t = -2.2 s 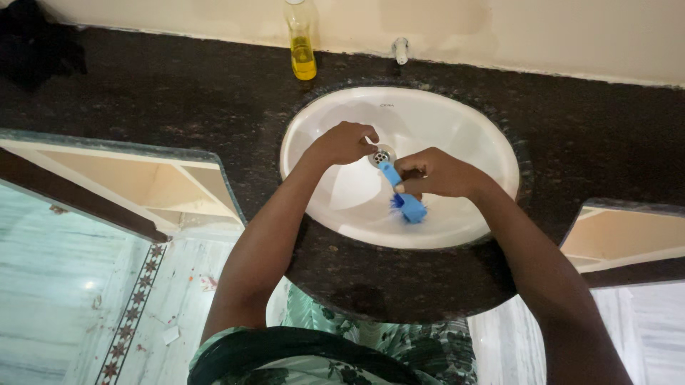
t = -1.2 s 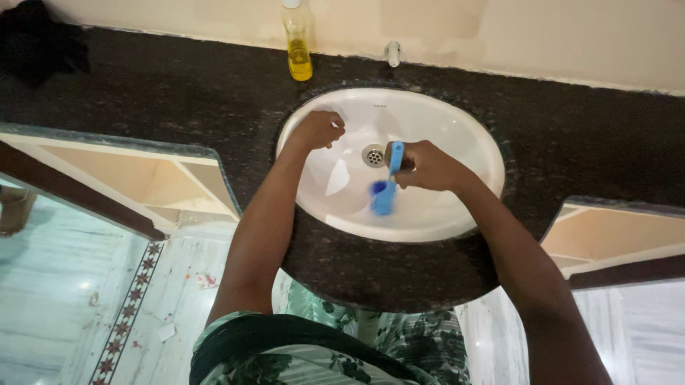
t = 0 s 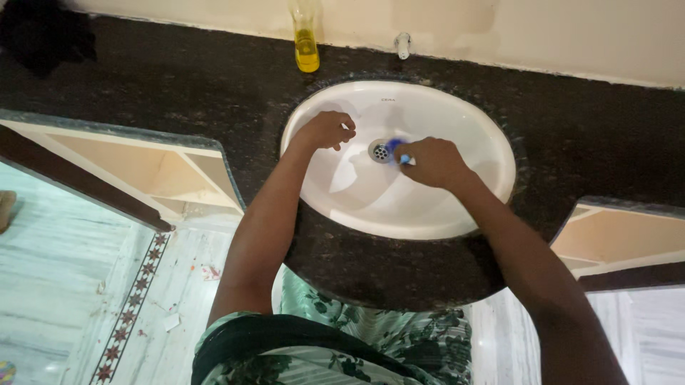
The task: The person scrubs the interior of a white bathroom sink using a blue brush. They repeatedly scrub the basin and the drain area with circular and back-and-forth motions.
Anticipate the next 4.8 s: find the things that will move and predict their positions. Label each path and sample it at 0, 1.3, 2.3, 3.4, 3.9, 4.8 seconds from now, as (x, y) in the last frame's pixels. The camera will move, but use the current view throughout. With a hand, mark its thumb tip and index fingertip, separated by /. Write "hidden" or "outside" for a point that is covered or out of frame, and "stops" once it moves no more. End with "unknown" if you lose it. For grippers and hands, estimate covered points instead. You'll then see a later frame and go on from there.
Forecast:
blue scrub brush: (399, 154) (345, 175) (391, 147) (382, 186) (405, 181) (425, 149)
left hand: (352, 134)/(351, 131) (353, 141)/(352, 136) (358, 120)/(358, 112) stops
right hand: (399, 169)/(397, 163) (390, 174)/(382, 174) (408, 167)/(405, 167) (432, 169)/(418, 171) (451, 160)/(440, 160) (451, 148)/(441, 147)

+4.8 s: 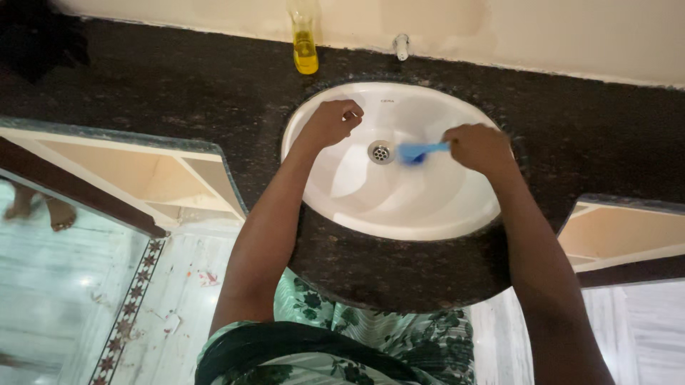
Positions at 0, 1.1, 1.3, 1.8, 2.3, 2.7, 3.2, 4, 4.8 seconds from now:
blue scrub brush: (424, 150) (411, 142) (365, 173) (373, 187) (378, 189) (388, 186) (381, 192) (371, 160) (446, 139)
right hand: (450, 148)/(439, 148) (428, 150)/(425, 149) (409, 166)/(400, 167) (421, 169)/(416, 172) (429, 170)/(421, 172) (433, 166)/(425, 168) (428, 174)/(422, 175) (408, 168)/(396, 165) (458, 145)/(447, 142)

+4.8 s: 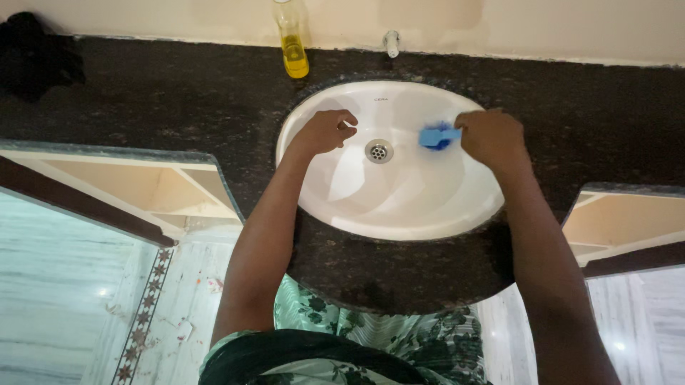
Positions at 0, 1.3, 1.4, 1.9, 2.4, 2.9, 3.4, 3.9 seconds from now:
blue scrub brush: (443, 135) (379, 154) (374, 153) (344, 134) (348, 151) (368, 167) (377, 164) (381, 168)
left hand: (353, 132)/(353, 126) (385, 148)/(382, 136) (380, 142)/(376, 140) (351, 122)/(347, 117) (354, 130)/(350, 128) (359, 138)/(355, 142) (372, 147)/(369, 145) (376, 136)/(369, 146)
right hand: (456, 140)/(444, 138) (407, 124)/(397, 116) (419, 114)/(413, 102) (426, 113)/(422, 100) (423, 117)/(417, 106) (422, 121)/(417, 110) stops

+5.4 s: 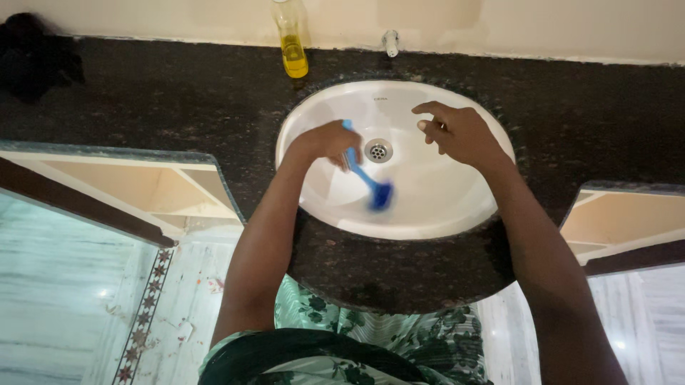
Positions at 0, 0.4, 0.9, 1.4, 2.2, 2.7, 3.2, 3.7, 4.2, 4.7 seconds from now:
blue scrub brush: (365, 176) (383, 184) (379, 166) (400, 167) (391, 136) (433, 140) (419, 173) (377, 158) (409, 141) (412, 135)
left hand: (353, 147)/(351, 155) (364, 151)/(364, 163) (384, 175)/(366, 158) (395, 181)/(391, 156) (378, 134)/(375, 125) stops
right hand: (420, 126)/(414, 114) (418, 128)/(414, 116) (392, 161)/(385, 128) (401, 159)/(403, 154) (416, 149)/(401, 140) (440, 139)/(429, 142) (445, 145)/(437, 148) (405, 158)/(389, 152) (420, 148)/(411, 147) (425, 142)/(421, 143)

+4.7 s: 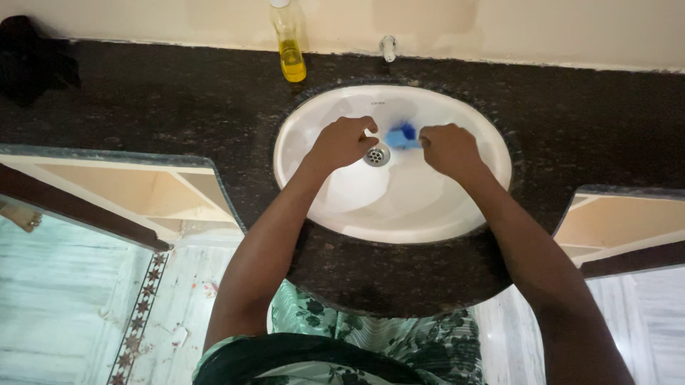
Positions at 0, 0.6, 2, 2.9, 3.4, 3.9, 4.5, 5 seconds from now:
blue scrub brush: (408, 139) (365, 166) (418, 176) (401, 144) (430, 153) (392, 160) (346, 144) (331, 138)
left hand: (374, 143)/(373, 133) (375, 143)/(372, 133) (373, 145)/(371, 136) (373, 145)/(373, 135) (374, 148)/(371, 137) (394, 182)/(391, 165) (352, 136)/(353, 134) (336, 126)/(334, 121)
right hand: (421, 146)/(417, 147) (405, 162)/(394, 161) (446, 151)/(445, 151) (425, 155)/(412, 149) (441, 152)/(436, 149) (401, 140)/(394, 140) (418, 114)/(413, 105) (417, 119)/(411, 108)

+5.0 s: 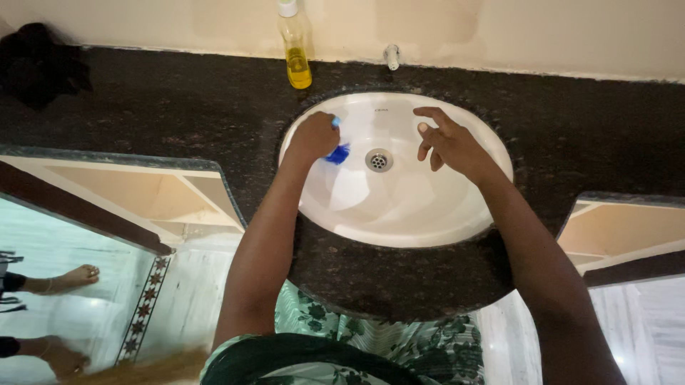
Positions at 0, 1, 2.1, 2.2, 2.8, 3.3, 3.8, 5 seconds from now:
blue scrub brush: (336, 143) (384, 181) (429, 151) (415, 142) (392, 162) (416, 142) (361, 180) (393, 145)
left hand: (341, 133)/(338, 127) (385, 163)/(382, 166) (448, 300)/(476, 281) outside outside (360, 235)/(360, 211) (369, 238)/(371, 218) (370, 240)/(372, 218)
right hand: (421, 125)/(415, 115) (391, 159)/(381, 127) (438, 136)/(442, 131) (438, 138)/(438, 136) (430, 159)/(422, 148) (432, 150)/(423, 140) (396, 177)/(380, 172) (414, 157)/(401, 147)

